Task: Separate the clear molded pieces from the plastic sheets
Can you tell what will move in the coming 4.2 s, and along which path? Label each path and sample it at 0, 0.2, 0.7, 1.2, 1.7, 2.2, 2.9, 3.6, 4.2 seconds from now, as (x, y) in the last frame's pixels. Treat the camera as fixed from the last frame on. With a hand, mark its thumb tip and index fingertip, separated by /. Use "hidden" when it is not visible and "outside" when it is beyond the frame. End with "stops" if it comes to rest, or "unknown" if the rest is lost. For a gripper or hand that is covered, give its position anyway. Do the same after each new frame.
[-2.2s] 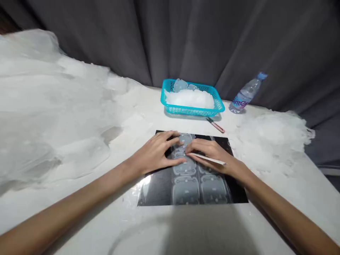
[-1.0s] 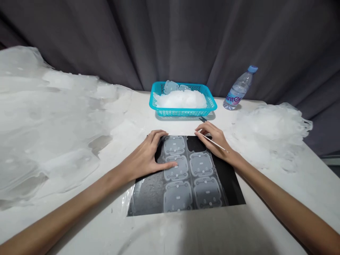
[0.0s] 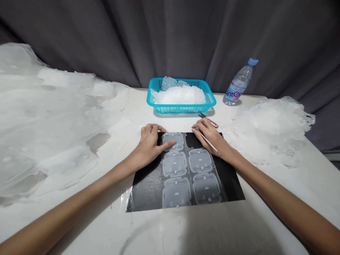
clear molded plastic sheet: (189, 172) (189, 172) (188, 173) (187, 167) (184, 161) (182, 157) (182, 157) (182, 161) (189, 171)
white craft knife: (208, 141) (208, 141) (208, 145) (210, 145) (208, 144) (210, 146) (208, 145) (211, 169) hidden
left hand: (174, 140)/(165, 134) (177, 140)/(170, 138) (175, 140)/(170, 133) (177, 140)/(171, 131) (173, 128)/(168, 122) (172, 130)/(165, 117) (174, 133)/(168, 120) (173, 131)/(169, 122) (174, 168)/(175, 145)
right hand: (194, 131)/(191, 130) (195, 131)/(191, 131) (197, 130)/(191, 127) (202, 126)/(194, 125) (198, 128)/(195, 130) (199, 128)/(195, 131) (197, 128)/(195, 132) (186, 165)/(194, 162) unknown

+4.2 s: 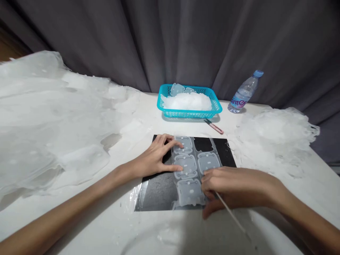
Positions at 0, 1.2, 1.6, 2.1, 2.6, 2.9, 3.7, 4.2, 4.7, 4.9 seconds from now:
white craft knife: hidden (204, 163) (210, 159) (207, 160) (208, 158) (203, 166) (219, 143) (232, 145) (209, 154) (204, 160)
left hand: (181, 170)/(183, 147) (185, 165)/(183, 147) (186, 166)/(184, 145) (185, 165)/(183, 145) (185, 165)/(183, 145) (185, 163)/(182, 144) (182, 152)/(174, 157) (184, 144)/(186, 145) (188, 148)/(186, 144) (191, 152)/(188, 150)

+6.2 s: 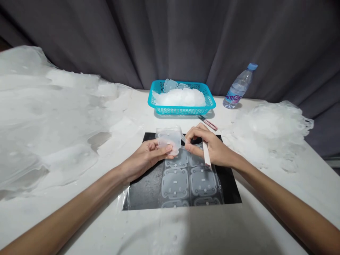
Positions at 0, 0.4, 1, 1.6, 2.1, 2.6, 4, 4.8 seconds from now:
clear molded plastic sheet: (189, 173) (188, 172) (187, 171) (186, 170) (186, 169) (187, 170) (204, 179) (187, 173)
white craft knife: (206, 153) (195, 150) (195, 148) (202, 144) (197, 143) (205, 149) (194, 123) (229, 147)
left hand: (175, 147)/(175, 148) (174, 143)/(178, 140) (169, 134)/(160, 131) (171, 143)/(166, 132) (180, 163)/(186, 154) (179, 156)/(178, 147) (200, 218)/(196, 235) (190, 176)/(201, 159)
right hand: (185, 146)/(189, 147) (188, 139)/(189, 139) (190, 138)/(192, 141) (196, 139)/(198, 137) (195, 138)/(196, 140) (200, 149)/(208, 148) (190, 122)/(183, 125) (215, 134)/(206, 144)

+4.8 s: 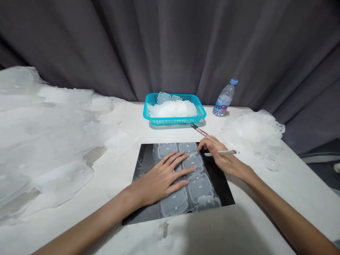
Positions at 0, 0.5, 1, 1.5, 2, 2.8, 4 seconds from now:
white craft knife: (220, 153) (218, 154) (214, 167) (210, 170) (218, 167) (215, 167) (215, 168)
left hand: (188, 184)/(197, 166) (188, 179)/(192, 167) (189, 172)/(190, 158) (191, 173)/(188, 158) (191, 173)/(189, 157) (190, 173)/(188, 155) (191, 172)/(188, 154)
right hand: (207, 142)/(201, 152) (198, 155)/(197, 155) (195, 166)/(194, 168) (193, 168)/(190, 169) (200, 165)/(197, 166) stops

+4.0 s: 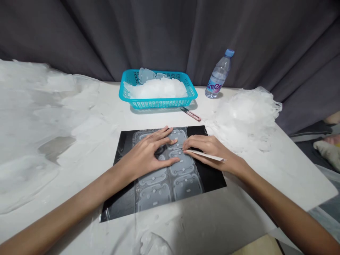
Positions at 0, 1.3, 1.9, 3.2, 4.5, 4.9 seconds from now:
white craft knife: (205, 155) (208, 136) (236, 141) (205, 149) (183, 141) (170, 137)
clear molded plastic piece: (178, 138) (180, 131) (172, 139) (172, 141) (176, 159) (181, 159)
left hand: (179, 161)/(176, 142) (180, 163)/(172, 125) (178, 139)/(179, 144) (178, 144)/(180, 142) (179, 150)/(180, 157) (182, 164)/(181, 170)
right hand: (187, 153)/(184, 155) (188, 125)/(184, 127) (203, 128)/(192, 139) (186, 143)/(183, 142) (176, 145)/(174, 146) (176, 135)/(175, 134)

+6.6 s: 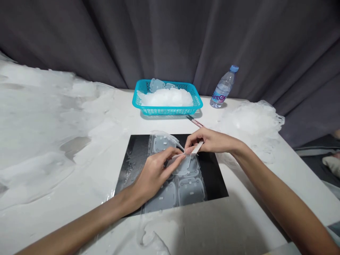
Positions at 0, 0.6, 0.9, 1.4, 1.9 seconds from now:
white craft knife: (197, 147) (194, 135) (207, 140) (202, 153) (202, 148)
clear molded plastic piece: (183, 164) (179, 161) (179, 157) (182, 151) (180, 151)
left hand: (183, 159)/(183, 158) (181, 161)/(182, 159) (179, 155)/(179, 154) (177, 154)/(178, 151) (176, 152)/(174, 149)
right hand: (188, 154)/(188, 156) (192, 135)/(192, 135) (190, 139)/(189, 138) (186, 153)/(189, 152) (187, 145)/(188, 146)

